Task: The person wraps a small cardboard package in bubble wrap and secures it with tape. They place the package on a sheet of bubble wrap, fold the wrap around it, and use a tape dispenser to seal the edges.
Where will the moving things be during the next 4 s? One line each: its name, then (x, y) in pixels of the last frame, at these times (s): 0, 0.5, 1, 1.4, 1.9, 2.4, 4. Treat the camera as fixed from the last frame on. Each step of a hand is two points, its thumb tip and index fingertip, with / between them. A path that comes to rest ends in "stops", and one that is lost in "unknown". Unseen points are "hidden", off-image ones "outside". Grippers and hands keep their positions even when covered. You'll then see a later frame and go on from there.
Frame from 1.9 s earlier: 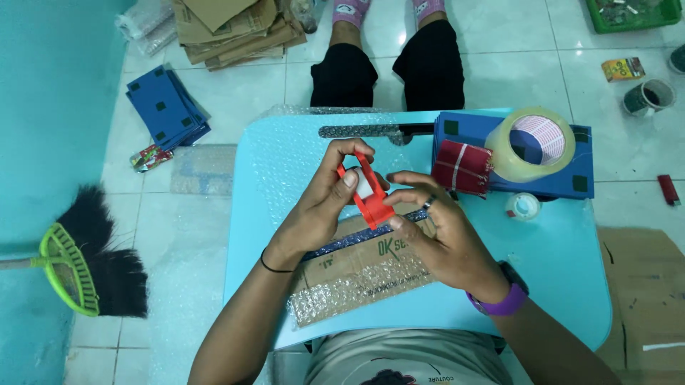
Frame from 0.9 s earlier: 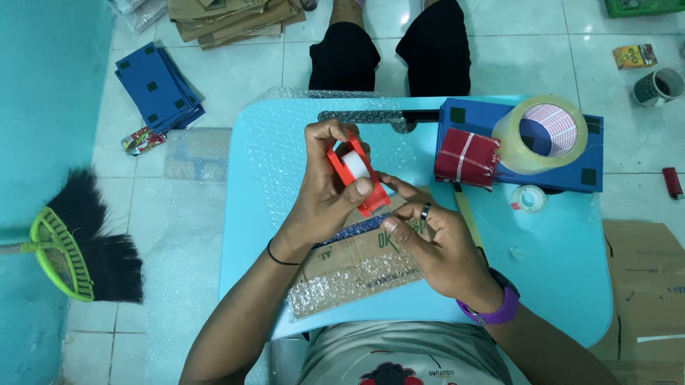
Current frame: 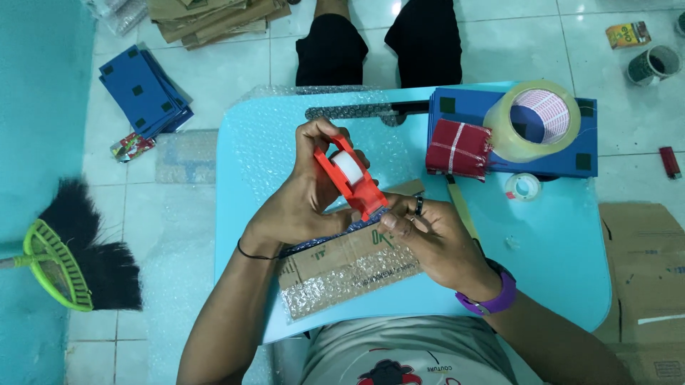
red tape dispenser: (351, 178) (355, 175) (358, 178) (359, 181) (362, 191) (344, 175) (562, 239)
small cardboard package: (351, 260) (351, 260) (351, 260) (351, 260) (351, 260) (351, 260) (360, 245)
left hand: (355, 215)/(339, 134) (365, 199)/(341, 141) (370, 199)/(345, 143) (362, 200)/(343, 146) (320, 157)/(332, 150) (276, 150)/(309, 137) (365, 232)/(368, 206)
right hand: (387, 221)/(385, 237) (385, 223)/(387, 231) (386, 222)/(383, 222) (385, 222)/(377, 216) (375, 230)/(371, 222) (405, 218)/(400, 203) (616, 311)/(617, 276)

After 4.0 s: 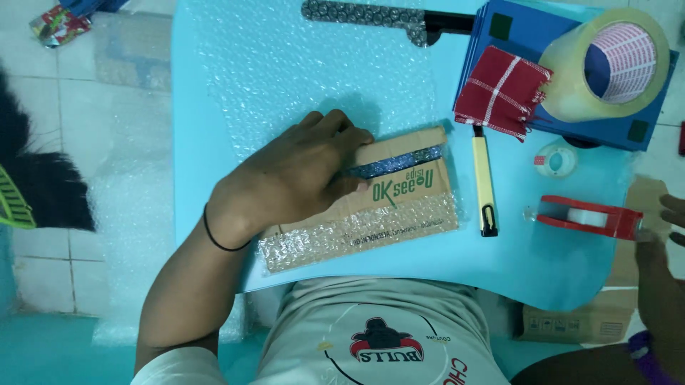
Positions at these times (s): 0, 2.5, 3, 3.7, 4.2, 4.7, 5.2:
small cardboard package: (359, 205) hidden (304, 161) (341, 199) (344, 201) (339, 206) (344, 207)
bubble wrap sheet: (321, 91) (350, 174) (307, 87) (319, 112) (312, 111) (321, 113) (316, 109)
right hand: (617, 299)/(632, 266) (392, 257)/(389, 204) (406, 283)/(402, 247) (417, 285)/(412, 249) (407, 258)/(411, 236) (395, 224)/(403, 184) (423, 193)/(444, 148)

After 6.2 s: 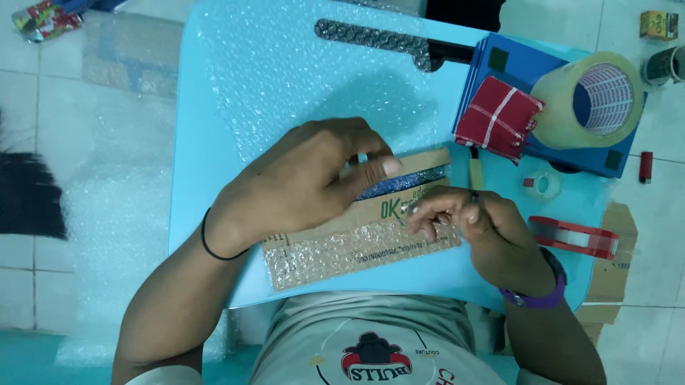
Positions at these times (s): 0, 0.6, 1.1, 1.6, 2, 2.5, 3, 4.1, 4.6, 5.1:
bubble wrap sheet: (326, 107) (321, 123) (329, 129) (331, 127) (330, 130) (329, 129) (330, 121) (331, 113) (330, 114) (336, 109)
left hand: (393, 173)/(388, 174) (406, 217)/(400, 211) (387, 223)/(382, 226) (375, 206)/(363, 226) (373, 203)/(364, 215) (371, 202)/(361, 215) (368, 200)/(370, 197) (377, 199)/(374, 186) (375, 215)/(372, 165) (364, 169)/(358, 155)
right hand: (462, 213)/(413, 220) (467, 188)/(434, 176) (426, 255)/(423, 238) (404, 265)/(401, 246) (374, 270)/(374, 232) (372, 269)/(373, 234) (366, 277)/(372, 231) (369, 267)/(380, 212) (383, 267)/(383, 236) (366, 265)/(374, 224)

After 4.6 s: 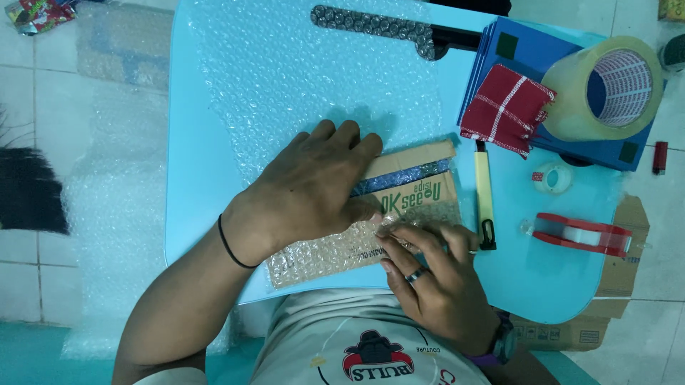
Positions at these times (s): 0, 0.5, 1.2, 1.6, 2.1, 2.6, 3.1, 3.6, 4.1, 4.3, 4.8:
small cardboard package: (362, 216) (359, 216) (356, 222) (355, 222) (356, 240) (353, 272) (354, 277) (360, 276) (364, 273) (365, 272) (375, 273)
bubble wrap sheet: (326, 107) (332, 101) (330, 98) (326, 100) (347, 120) (339, 146) (340, 154) (343, 152) (341, 149) (343, 141) (354, 134)
left hand: (374, 212)/(371, 160) (363, 164)/(356, 150) (357, 165)/(355, 166) (353, 151)/(351, 153) (345, 129)/(342, 68) (322, 101)/(304, 30) (376, 355)/(382, 312) (350, 359)/(373, 305) (319, 343)/(362, 296) (312, 345)/(354, 293) (263, 334)/(290, 284)
right hand: (383, 265)/(383, 234) (365, 264)/(374, 221) (359, 291)/(367, 181) (357, 289)/(366, 181) (370, 301)/(364, 209) (368, 334)/(366, 247) (380, 348)/(368, 242) (394, 349)/(374, 243) (455, 322)/(445, 262) (462, 320)/(447, 263) (465, 303)/(476, 251)

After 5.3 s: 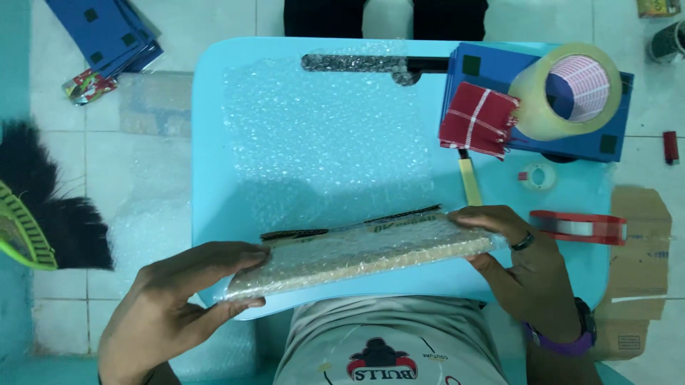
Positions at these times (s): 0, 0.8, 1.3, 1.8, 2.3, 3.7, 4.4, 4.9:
small cardboard package: (359, 255) (355, 249) (369, 244) (377, 277) (367, 279) (369, 299) (361, 295) (343, 247)
bubble wrap sheet: (334, 155) (333, 154) (324, 159) (335, 177) (334, 180) (334, 186) (322, 179) (305, 153)
left hand: (256, 308)/(263, 255) (241, 287)/(252, 247) (275, 301)/(279, 263) (276, 342)/(290, 294) (268, 337)/(285, 287) outside/(390, 309) (318, 219)/(321, 175) (319, 168)/(310, 112)
right hand: (472, 251)/(461, 217) (468, 235)/(446, 208) (469, 241)/(448, 210) (463, 270)/(447, 234) (493, 251)/(491, 219) (454, 344)/(440, 297) (443, 325)/(423, 285) (374, 265)/(361, 219)

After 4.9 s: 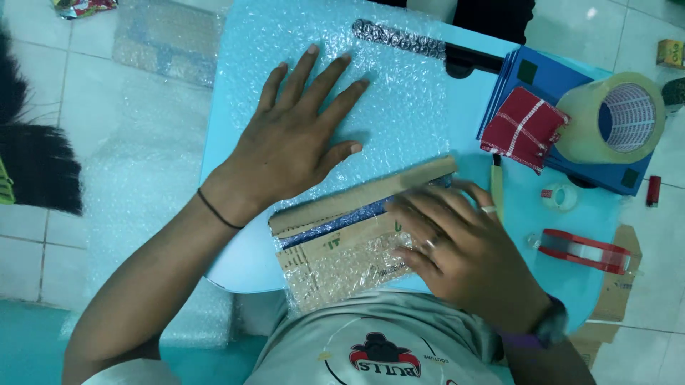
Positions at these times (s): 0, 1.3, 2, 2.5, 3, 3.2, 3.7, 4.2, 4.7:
small cardboard package: (367, 235) (369, 258) (370, 266) (369, 291) (359, 279) (350, 264) (348, 209) (353, 189) (356, 214)
bubble wrap sheet: (348, 128) (362, 139) (357, 145) (354, 159) (345, 154) (344, 145) (353, 122) (351, 127) (354, 150)
left hand: (360, 148)/(364, 84) (344, 104)/(331, 32) (311, 83)/(299, 26) (366, 168)/(384, 125) (329, 135)/(346, 109) (317, 129)/(333, 107) (307, 105)/(314, 74) (307, 102)/(309, 70) (300, 117)/(304, 74)
right hand: (396, 259)/(392, 209) (364, 297)/(364, 228) (379, 325)/(346, 262) (383, 362)/(367, 281) (393, 324)/(367, 264) (389, 299)/(361, 251) (372, 207)/(358, 174) (353, 156)/(340, 141) (350, 180)/(337, 174)

